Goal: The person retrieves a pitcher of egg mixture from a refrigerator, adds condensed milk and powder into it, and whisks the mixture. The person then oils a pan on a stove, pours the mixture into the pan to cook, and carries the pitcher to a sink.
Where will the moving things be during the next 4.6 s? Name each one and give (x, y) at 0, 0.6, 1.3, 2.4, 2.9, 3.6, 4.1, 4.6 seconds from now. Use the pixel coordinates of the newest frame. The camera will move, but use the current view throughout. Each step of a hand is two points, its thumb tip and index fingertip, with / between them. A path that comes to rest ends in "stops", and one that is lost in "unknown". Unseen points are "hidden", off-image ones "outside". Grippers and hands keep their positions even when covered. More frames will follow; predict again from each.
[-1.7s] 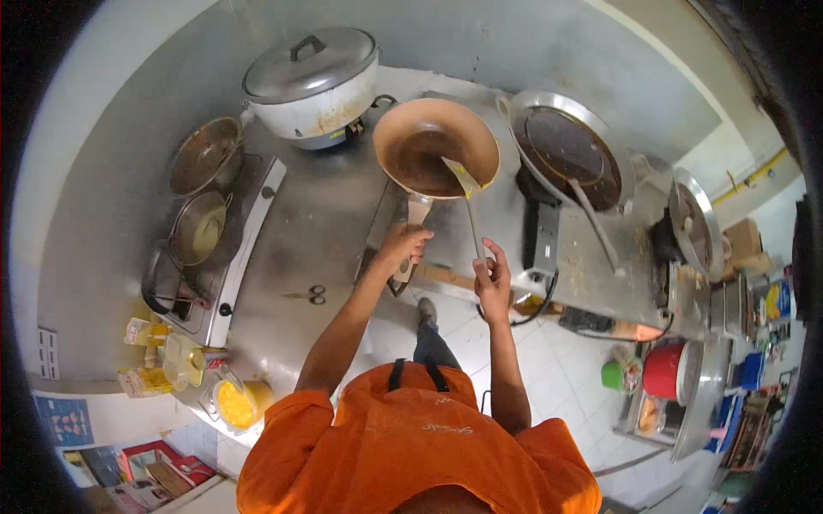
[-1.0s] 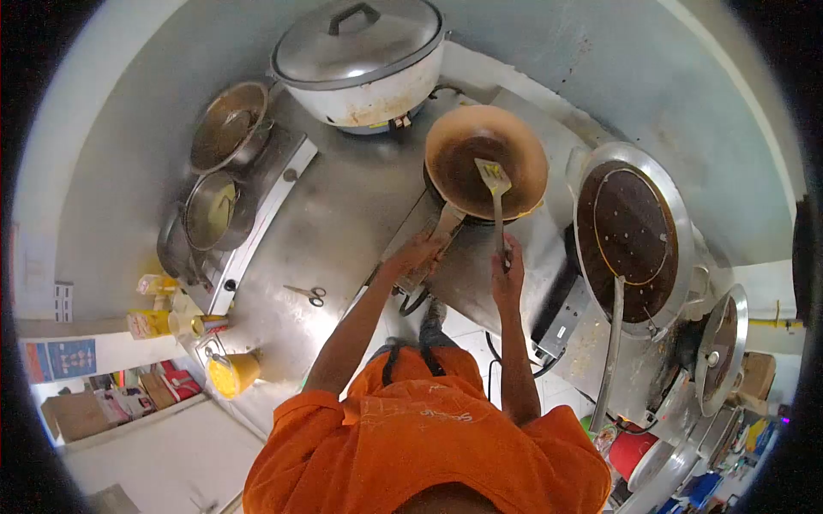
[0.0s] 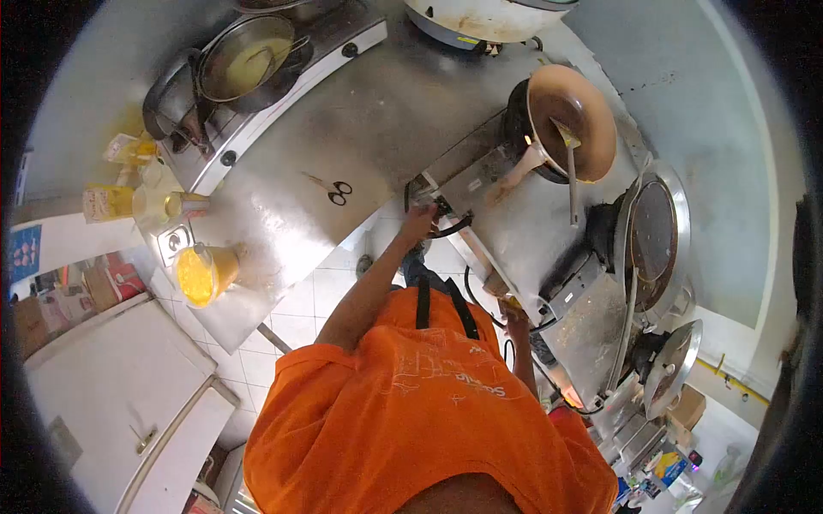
Sovia cooking oil pouch: (131, 150) (131, 150) (131, 150) (131, 150) (131, 149) (53, 156) (560, 146) (584, 171)
left hand: (436, 208)/(435, 213) (437, 214)/(432, 210) (437, 207)/(433, 214) (275, 331)/(279, 330) (235, 372)/(238, 372) (132, 311)/(135, 311) (472, 161)/(491, 153) (556, 179)/(565, 192)
right hand: (506, 310)/(504, 305) (494, 277)/(489, 270) (509, 173)/(495, 173) (158, 218)/(161, 212) (126, 137)/(135, 131) (53, 128)/(70, 114) (604, 146)/(597, 142) (611, 127)/(617, 140)

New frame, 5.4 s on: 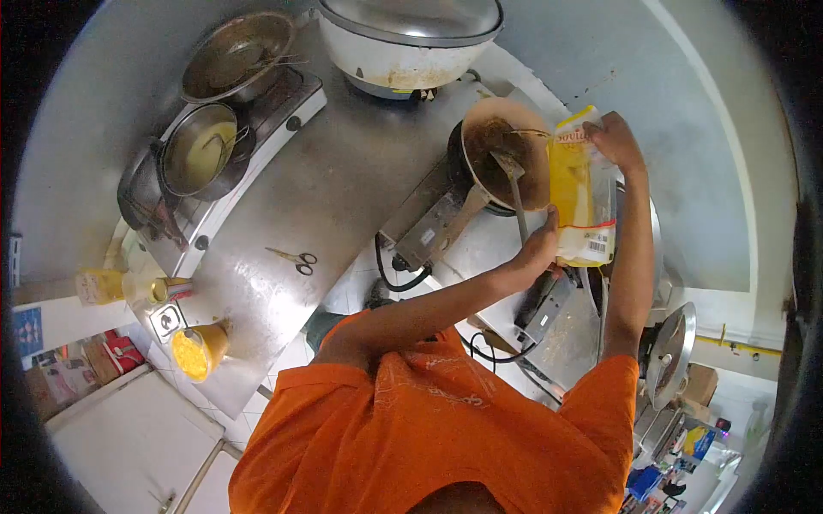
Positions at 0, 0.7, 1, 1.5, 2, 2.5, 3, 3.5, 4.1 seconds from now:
Sovia cooking oil pouch: (581, 189) (581, 208) (573, 212) (490, 194) (66, 275) (96, 241) (117, 238) stops
metal whisk: (194, 335) (194, 335) (194, 335) (194, 335) (194, 335) (194, 335) (194, 335) (161, 356) (168, 359)
left hand: (553, 206)/(574, 242) (549, 215)/(567, 250) (535, 210)/(538, 229) (388, 315)/(400, 292) (227, 406)/(233, 404) (210, 417)/(215, 416) (176, 368)/(186, 366) stops
right hand: (587, 129)/(593, 132) (593, 146)/(605, 147) (608, 154)/(615, 167) (565, 176)/(568, 141) (55, 239)/(74, 227) (91, 227)/(101, 215) (114, 284)/(121, 281) (125, 338)/(142, 349) (122, 339)/(138, 342)

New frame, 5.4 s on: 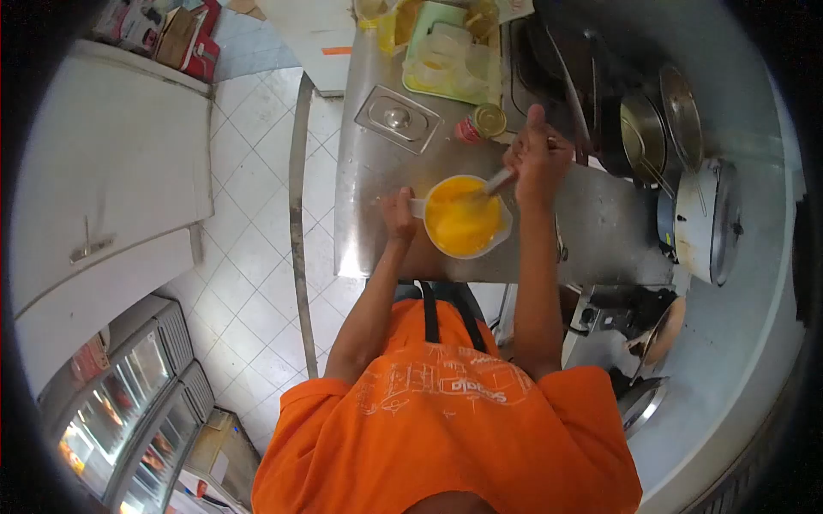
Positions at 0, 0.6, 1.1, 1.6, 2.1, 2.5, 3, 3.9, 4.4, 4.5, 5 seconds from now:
metal slotted spatula: (646, 353) (646, 353) (646, 353) (646, 353) (646, 353) (646, 353) (646, 353) (652, 358) (652, 347) (655, 340) (660, 337)
clear plastic pitcher: (464, 217) (523, 249) (664, 303) (681, 313) (687, 308) (706, 314) (696, 322) (673, 280) (585, 274) (571, 277) (432, 345)
metal whisk: (490, 189) (588, 267) (695, 359) (695, 366) (688, 366) (696, 372) (694, 379) (665, 283) (564, 286) (551, 289) (442, 334)
left hand: (405, 190)/(411, 205) (485, 220)/(473, 230) (668, 278)/(666, 273) (705, 309)/(700, 293) (705, 321)/(703, 308) (703, 346)/(705, 338) (705, 344)/(703, 331) (668, 264)/(664, 265) (551, 251)/(546, 264) (532, 257)/(527, 270) (370, 361)/(383, 371)
right hand: (507, 116)/(504, 157) (648, 257)/(626, 280) (720, 376)/(707, 378) (708, 399)/(699, 395) (699, 396)/(692, 390) (706, 405)/(698, 399) (705, 411)/(696, 405) (644, 373)/(651, 370) (649, 366)/(653, 362) (651, 356)/(654, 352) (657, 345)/(665, 343)

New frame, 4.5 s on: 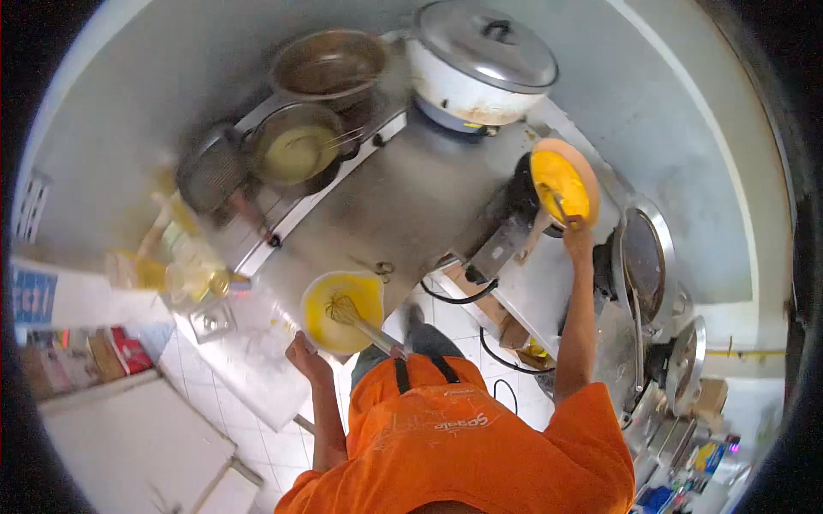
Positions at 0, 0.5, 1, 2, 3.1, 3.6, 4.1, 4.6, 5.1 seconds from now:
clear plastic pitcher: (343, 312) (299, 412) (237, 466) (116, 424) (53, 272) (44, 224) (41, 191) (53, 187) (61, 192)
metal whisk: (363, 325) (307, 429) (236, 489) (97, 417) (42, 257) (38, 210) hidden (46, 175) (54, 180)
left hand: (300, 336)/(311, 344) (280, 475)/(293, 476) outside (104, 448)/(107, 449) (36, 282)/(37, 279) (31, 231)/(32, 230) unknown
right hand: (569, 228)/(570, 220) (572, 206)/(577, 194) (351, 363)/(346, 349) (92, 349)/(93, 347) (73, 205)/(76, 206) (82, 206)/(84, 207) (75, 183)/(76, 185) (69, 175)/(70, 176) (56, 193)/(57, 195)

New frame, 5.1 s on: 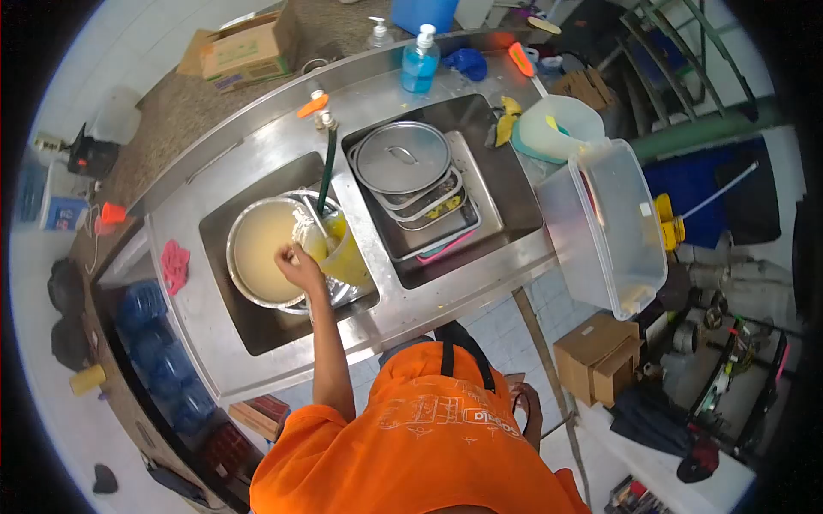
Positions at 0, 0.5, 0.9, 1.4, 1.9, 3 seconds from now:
orange faucet handle: (312, 107) (334, 99) (384, 141) hidden hidden hidden
left hand: (298, 243)/(290, 247) (347, 103)/(328, 94) (468, 232)/(471, 227) (496, 355)/(495, 349) (578, 399)/(572, 395) (608, 475)/(607, 471)
right hand: (521, 388)/(518, 386) (489, 416)/(490, 410) (487, 426)/(488, 421) (538, 458)/(544, 452) (514, 466)/(512, 463) outside

